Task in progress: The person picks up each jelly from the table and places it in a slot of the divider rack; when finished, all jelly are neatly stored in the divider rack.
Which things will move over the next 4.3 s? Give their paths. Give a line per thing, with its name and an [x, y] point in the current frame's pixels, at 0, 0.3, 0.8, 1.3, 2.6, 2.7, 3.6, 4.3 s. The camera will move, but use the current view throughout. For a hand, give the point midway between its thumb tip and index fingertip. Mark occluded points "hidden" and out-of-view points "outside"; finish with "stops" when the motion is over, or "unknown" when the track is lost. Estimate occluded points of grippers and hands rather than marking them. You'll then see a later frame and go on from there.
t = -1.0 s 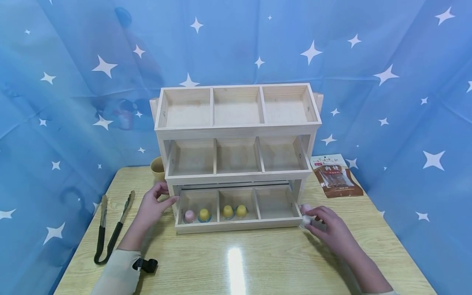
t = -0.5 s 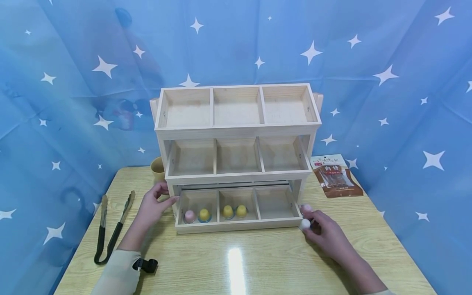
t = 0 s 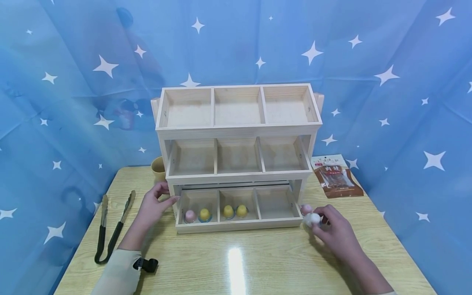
white jelly cup: [313, 219] [311, 213] [288, 207] [271, 205] [266, 209] stops
right hand: [319, 222] [317, 216] [296, 209] [277, 206] [271, 209] [272, 209] [294, 211] [314, 209]

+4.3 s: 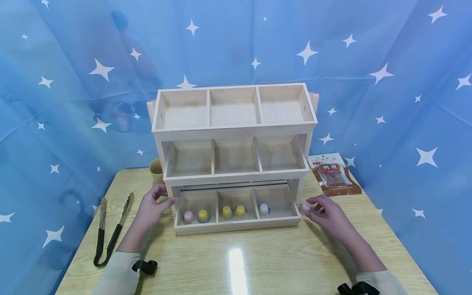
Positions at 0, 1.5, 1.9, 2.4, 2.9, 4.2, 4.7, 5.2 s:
pink jelly cup: [305, 208] [309, 206] [312, 203] [302, 204] [288, 204] [275, 206] stops
right hand: [312, 208] [314, 208] [315, 205] [307, 206] [294, 205] [282, 207] [282, 207] [289, 208]

